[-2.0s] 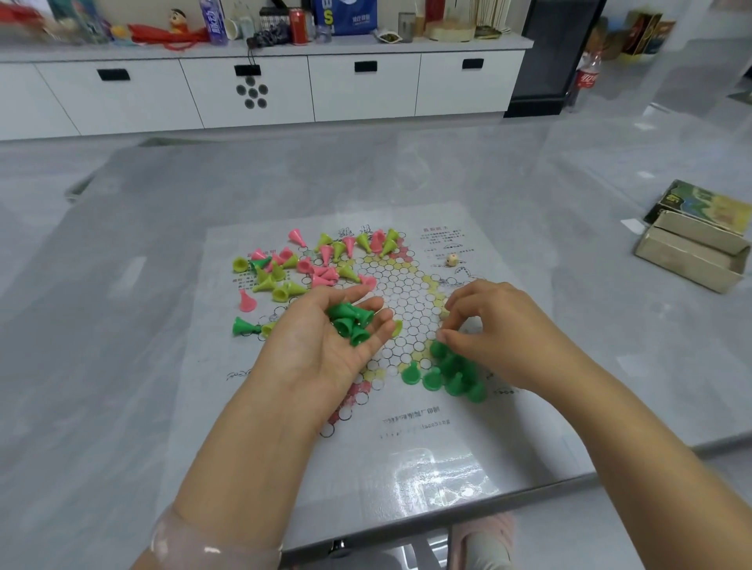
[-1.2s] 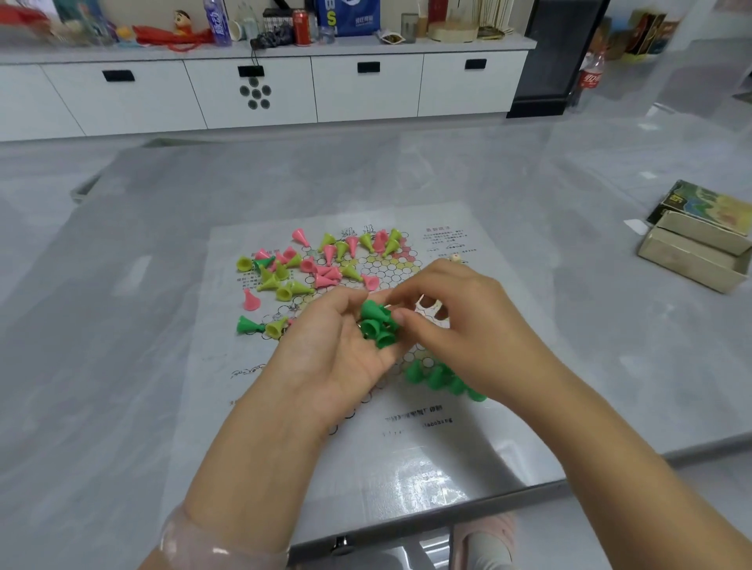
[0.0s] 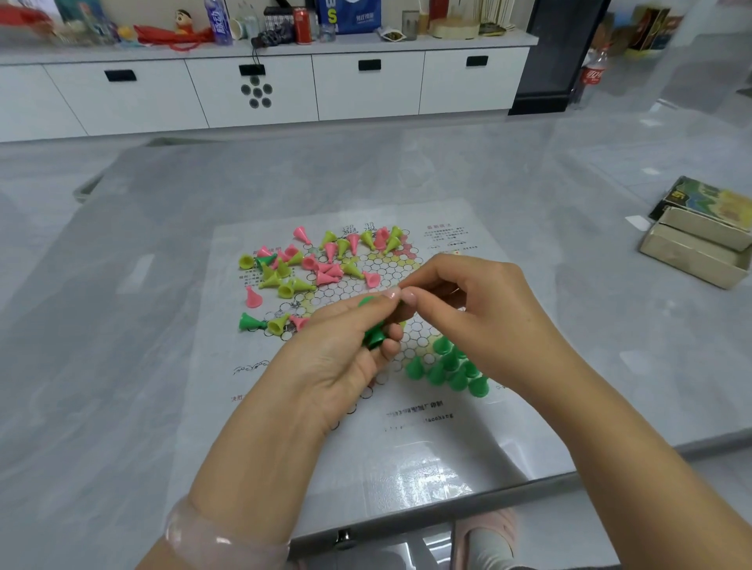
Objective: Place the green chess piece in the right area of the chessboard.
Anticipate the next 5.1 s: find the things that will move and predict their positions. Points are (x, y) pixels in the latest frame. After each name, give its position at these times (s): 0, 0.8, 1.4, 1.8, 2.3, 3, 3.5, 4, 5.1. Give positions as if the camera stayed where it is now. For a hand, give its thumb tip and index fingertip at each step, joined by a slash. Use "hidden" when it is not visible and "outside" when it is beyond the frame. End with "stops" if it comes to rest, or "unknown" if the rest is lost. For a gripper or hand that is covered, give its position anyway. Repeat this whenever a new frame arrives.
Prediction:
handful of green chess pieces: (374, 334) (354, 323) (350, 322) (349, 321) (363, 322) (364, 330) (321, 320) (312, 322) (228, 313)
green cone chess piece: (410, 328) (427, 352) stops
green cone chess piece: hidden hidden hidden hidden hidden (375, 310) (458, 264) (450, 316) hidden
light green cone chess piece: (397, 323) (397, 323) (397, 323) (397, 323) (397, 323) (397, 323) (397, 323) (397, 323) (364, 317)
left hand: (401, 297)/(414, 299) (371, 285)/(388, 281) (365, 282)/(384, 280) (363, 282)/(383, 283) (355, 288)/(394, 287) (379, 306)/(406, 292) (338, 306)/(344, 278) (330, 289)/(340, 278) (228, 298)/(237, 278)
right hand: (394, 289)/(389, 293) (412, 327)/(425, 332) (413, 333)/(430, 340) (415, 321)/(422, 330) (366, 312)/(358, 299) (377, 305)/(356, 297) (466, 256)/(454, 254) (455, 311)/(445, 309) (378, 302)/(372, 286)

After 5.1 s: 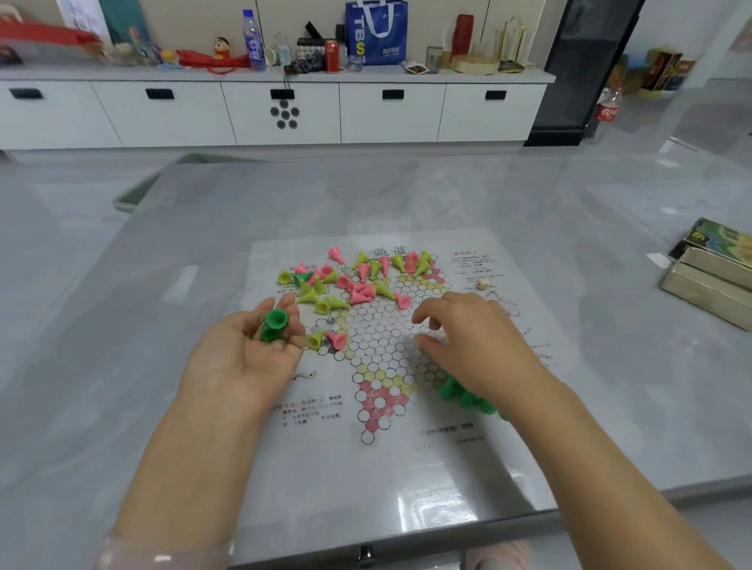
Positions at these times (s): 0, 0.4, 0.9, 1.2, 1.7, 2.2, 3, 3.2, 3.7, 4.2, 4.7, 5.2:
handful of green chess pieces: (274, 326) (269, 325) (351, 342) (391, 353) (354, 350) (232, 349) hidden hidden hidden (355, 350) (353, 350) (381, 352)
light green cone chess piece: (401, 337) (390, 335) (401, 306) (404, 320) (412, 315) hidden hidden hidden (365, 314) stops
green cone chess piece: (290, 335) (290, 335) (290, 335) (290, 335) (290, 335) (290, 335) (311, 322) (352, 329) (391, 329) (454, 341) (467, 351) (467, 353)
left hand: (275, 312)/(285, 293) (275, 310)/(290, 292) (359, 311)/(381, 302) (410, 319)/(426, 312) (370, 310)/(382, 309) (235, 322)/(246, 305) (307, 312)/(316, 325) (347, 319)/(357, 333) (382, 320)/(390, 327) (369, 313)/(392, 311) (367, 315)/(389, 312) (376, 315)/(409, 315)
right hand: (413, 323)/(406, 308) (389, 333)/(365, 310) (399, 312)/(395, 299) (401, 317)/(398, 314) (421, 304)/(415, 311) (312, 329)/(296, 302) (312, 319)/(300, 309) (358, 316)/(344, 315) (397, 323)/(388, 320) (453, 323)/(450, 326) (464, 331)/(464, 339) (423, 311)/(412, 313)

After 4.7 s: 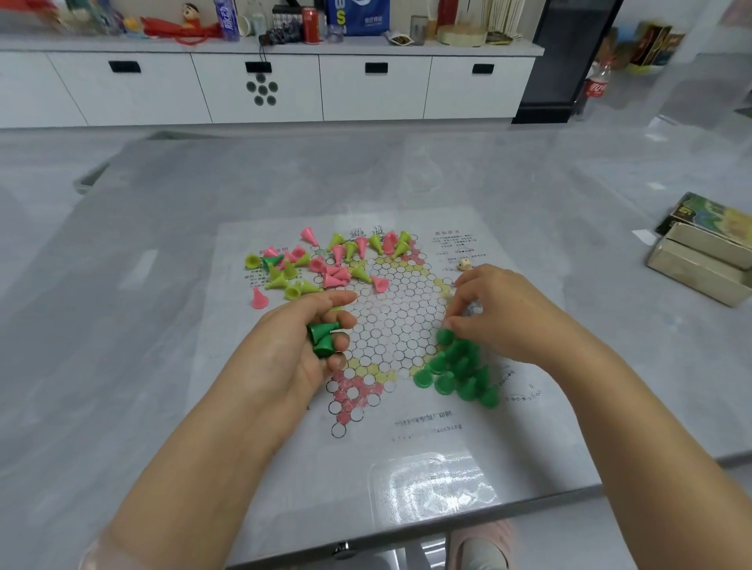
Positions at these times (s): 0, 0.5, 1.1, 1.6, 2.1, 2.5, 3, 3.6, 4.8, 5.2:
handful of green chess pieces: (322, 338) (353, 339) (366, 350) hidden hidden hidden hidden hidden hidden hidden
green cone chess piece: hidden hidden hidden (378, 302) (373, 305) (385, 301) (429, 345) stops
green cone chess piece: hidden hidden hidden (345, 358) (347, 355) (345, 354) (334, 348) (321, 340) (366, 300) (450, 239)
left hand: (337, 300)/(361, 296) (346, 300)/(383, 299) (339, 284)/(395, 298) (365, 299)/(389, 317) (360, 297)/(388, 309) (358, 304)/(384, 307) (323, 347)/(346, 301) (330, 309)/(345, 293) (297, 292)/(322, 289) (268, 224)/(268, 223)
right hand: (443, 315)/(443, 323) (396, 294)/(385, 297) (358, 329)/(363, 334) (386, 300)/(385, 301) (382, 290)/(363, 287) (392, 286)/(389, 290) (422, 321)/(421, 326) (423, 297)/(421, 306) (376, 284)/(366, 296) (464, 223)/(448, 238)

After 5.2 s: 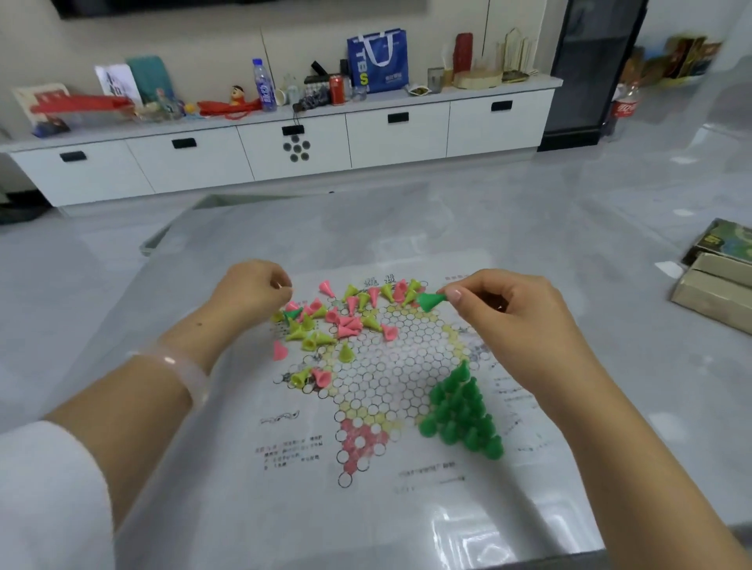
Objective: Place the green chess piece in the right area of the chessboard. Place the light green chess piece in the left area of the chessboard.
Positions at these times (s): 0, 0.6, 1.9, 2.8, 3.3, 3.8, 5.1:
green cone chess piece: (430, 301) (441, 315) (426, 403) stops
green cone chess piece: (293, 314) (289, 279) (331, 344) (392, 338) (409, 346) (405, 412) (410, 420)
left hand: (287, 283)/(288, 281) (294, 274)/(296, 276) (331, 351)/(337, 341) (318, 334)/(319, 306) (337, 340)/(338, 333) (307, 317)/(313, 316) (256, 339)/(266, 330)
right hand: (447, 283)/(434, 297) (449, 293)/(446, 313) (414, 371)/(419, 380) (397, 322)/(392, 330) (416, 328)/(410, 337) (401, 387)/(399, 394) (391, 337)/(383, 304)

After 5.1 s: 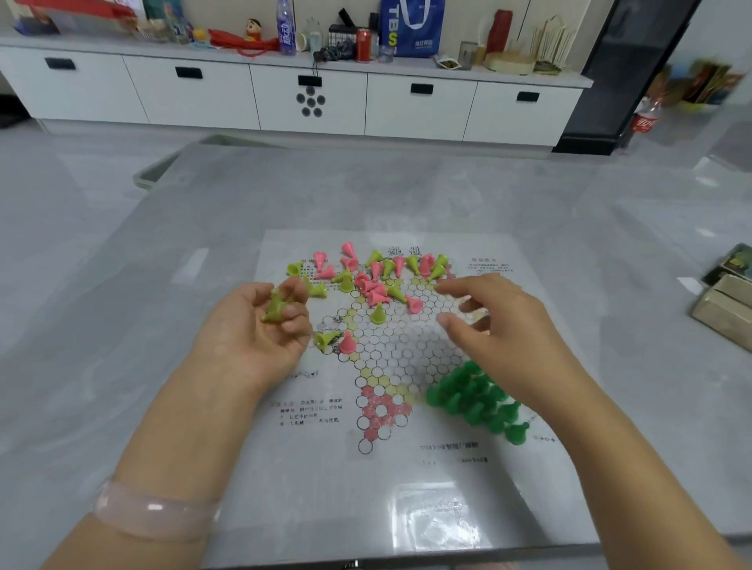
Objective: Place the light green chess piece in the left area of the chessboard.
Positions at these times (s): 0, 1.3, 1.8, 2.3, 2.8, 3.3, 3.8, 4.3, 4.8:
handful of light green chess pieces: (274, 308) (153, 313) (119, 318) (115, 309) (138, 322) (122, 327) (135, 327) (327, 383) (294, 355)
pile of pink and light green chess pieces: (369, 279) (234, 325) (217, 317) stops
light green cone chess piece: hidden hidden (241, 307) (219, 316) (146, 270) hidden hidden hidden hidden
light green cone chess piece: hidden hidden hidden hidden hidden (219, 330) (202, 288) (385, 304) (379, 301)
left hand: (282, 290)/(297, 281) (149, 291)/(146, 263) (114, 299)/(107, 270) (109, 287)/(104, 262) (133, 299)/(138, 272) (134, 297)/(119, 282) (153, 290)/(140, 285) (348, 349)/(347, 352) (305, 329)/(304, 330)
right hand: (434, 308)/(427, 272) (248, 275)/(237, 274) (233, 319)/(224, 295) (225, 308)/(214, 304) (149, 276)/(150, 272) (222, 318)/(209, 310) (189, 295)/(186, 289) (380, 314)/(389, 302) (376, 307)/(367, 293)

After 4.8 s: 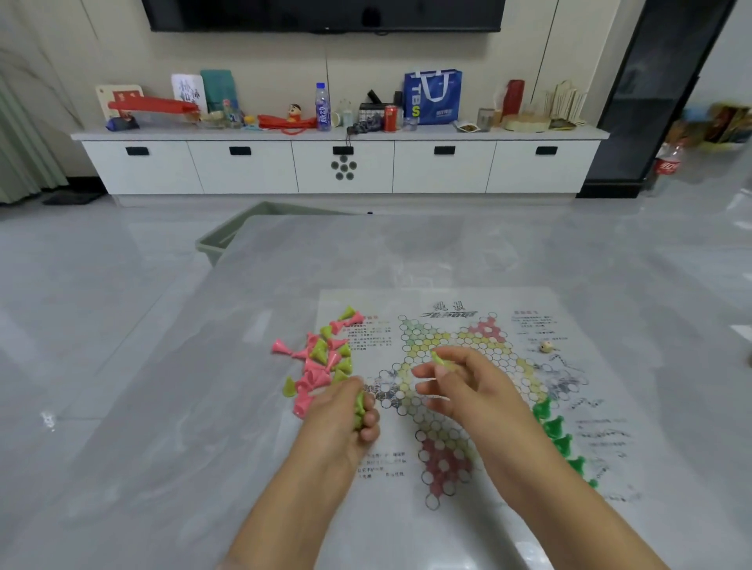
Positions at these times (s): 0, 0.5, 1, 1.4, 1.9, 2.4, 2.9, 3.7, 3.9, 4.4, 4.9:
handful of light green chess pieces: (358, 409) (256, 389) (231, 388) (220, 382) (235, 375) (259, 375) (263, 370) (364, 397) (361, 397) (266, 378) (242, 371)
light green cone chess piece: (438, 358) (373, 379) (332, 387) (329, 381) (375, 374) (357, 382) stops
left hand: (366, 384)/(367, 385) (280, 353)/(282, 352) (249, 353)/(246, 350) (236, 349)/(234, 345) (250, 344)/(248, 342) (250, 354)/(271, 335) (257, 347)/(279, 331) (367, 352)/(399, 350) (360, 349)/(401, 347) (287, 352)/(292, 330) (244, 323)/(259, 333)
right hand: (436, 363)/(427, 351) (368, 379)/(369, 377) (366, 376)/(355, 375) (330, 366)/(322, 351) (371, 369)/(371, 366) (352, 380)/(352, 376) (357, 382)/(352, 367) (363, 376)/(344, 362) (357, 372)/(350, 367) (376, 358)/(373, 355) (372, 371)/(372, 369)

